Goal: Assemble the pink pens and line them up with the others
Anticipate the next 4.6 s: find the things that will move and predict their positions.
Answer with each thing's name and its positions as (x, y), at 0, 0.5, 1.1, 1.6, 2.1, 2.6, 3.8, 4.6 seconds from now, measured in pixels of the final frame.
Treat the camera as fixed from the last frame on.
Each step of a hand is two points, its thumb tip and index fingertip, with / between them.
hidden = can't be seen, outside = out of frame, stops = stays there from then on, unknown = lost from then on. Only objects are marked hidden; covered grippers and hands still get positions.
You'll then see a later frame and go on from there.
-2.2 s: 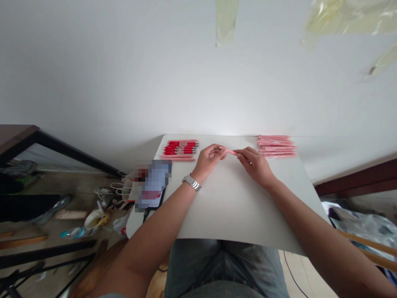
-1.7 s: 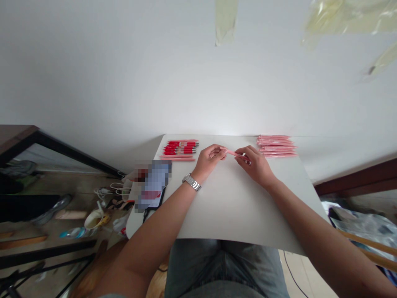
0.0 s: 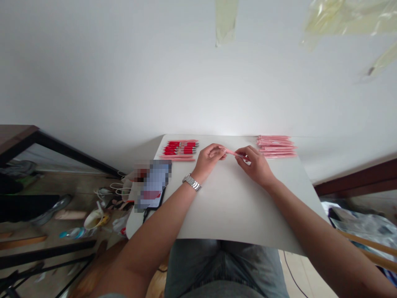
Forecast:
pink pen grip section: (228, 151) (228, 151) (225, 149) (221, 147) (219, 145) (216, 144) (217, 145) (217, 154)
left hand: (226, 150)/(225, 151) (225, 149)/(224, 150) (223, 147)/(221, 149) (219, 144)/(218, 146) (216, 142)/(215, 145) (213, 141)/(213, 144) (223, 151)/(219, 141) (222, 157)/(220, 151)

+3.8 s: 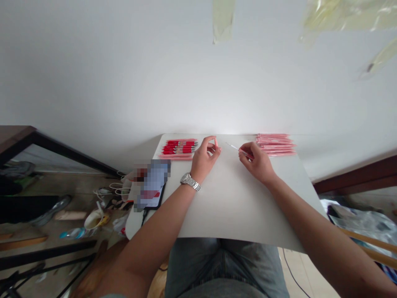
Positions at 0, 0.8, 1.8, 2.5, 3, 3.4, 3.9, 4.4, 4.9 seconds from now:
pink pen grip section: (216, 143) (215, 153) (214, 155) stops
left hand: (222, 150)/(218, 140) (221, 156)/(219, 150) (221, 154)/(218, 149) (220, 152)/(217, 147) (217, 143)/(217, 140) (220, 144)/(220, 141) (223, 146)/(221, 141) (224, 148)/(224, 146) (226, 150)/(225, 148)

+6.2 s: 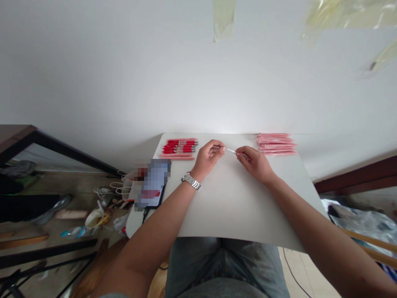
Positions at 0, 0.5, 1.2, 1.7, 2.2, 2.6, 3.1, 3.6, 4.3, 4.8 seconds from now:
left hand: (226, 149)/(224, 149) (223, 147)/(220, 147) (222, 146)/(220, 142) (224, 148)/(221, 143) (220, 147)/(220, 144) (216, 149)/(217, 144) (215, 150)/(218, 146) (213, 150)/(216, 146) (213, 151)/(215, 149) (210, 148)/(214, 147)

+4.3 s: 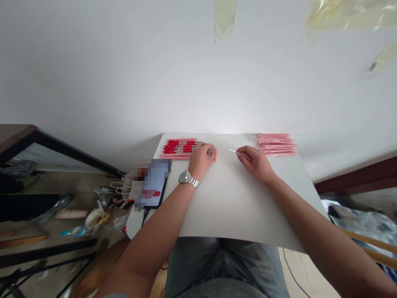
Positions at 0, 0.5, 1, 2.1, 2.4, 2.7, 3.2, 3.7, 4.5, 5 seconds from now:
white pen refill: (234, 151) (234, 151) (234, 151) (231, 152) (231, 153) (230, 152) (229, 150) (225, 149) (219, 150) (220, 152)
left hand: (213, 151)/(215, 149) (211, 148)/(215, 147) (209, 143)/(213, 141) (231, 155)/(233, 153) (232, 156)/(233, 153) (232, 155)/(231, 153) (226, 147)/(224, 148) (219, 142)/(216, 145) (220, 144)/(218, 140) (221, 146)/(218, 142)

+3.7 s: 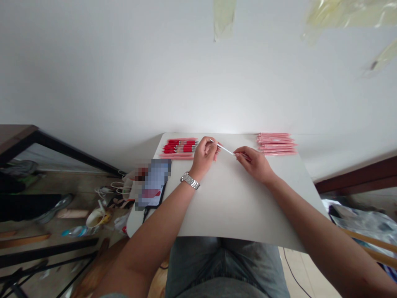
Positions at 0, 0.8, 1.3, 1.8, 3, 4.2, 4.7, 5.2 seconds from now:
white pen refill: (225, 149) (219, 150) (219, 152) (220, 153) (219, 156) stops
left hand: (219, 142)/(216, 145) (220, 144)/(218, 140) (221, 145)/(218, 142) (222, 149)/(222, 145) (223, 155)/(224, 149) (224, 156)/(225, 148) (221, 151)/(224, 146) (226, 153)/(227, 150)
right hand: (237, 155)/(235, 156) (236, 156)/(235, 156) (234, 158)/(233, 157) (230, 167)/(229, 160) (232, 163)/(230, 159) (232, 162)/(230, 159) (237, 157)/(229, 152) (237, 156)/(229, 147)

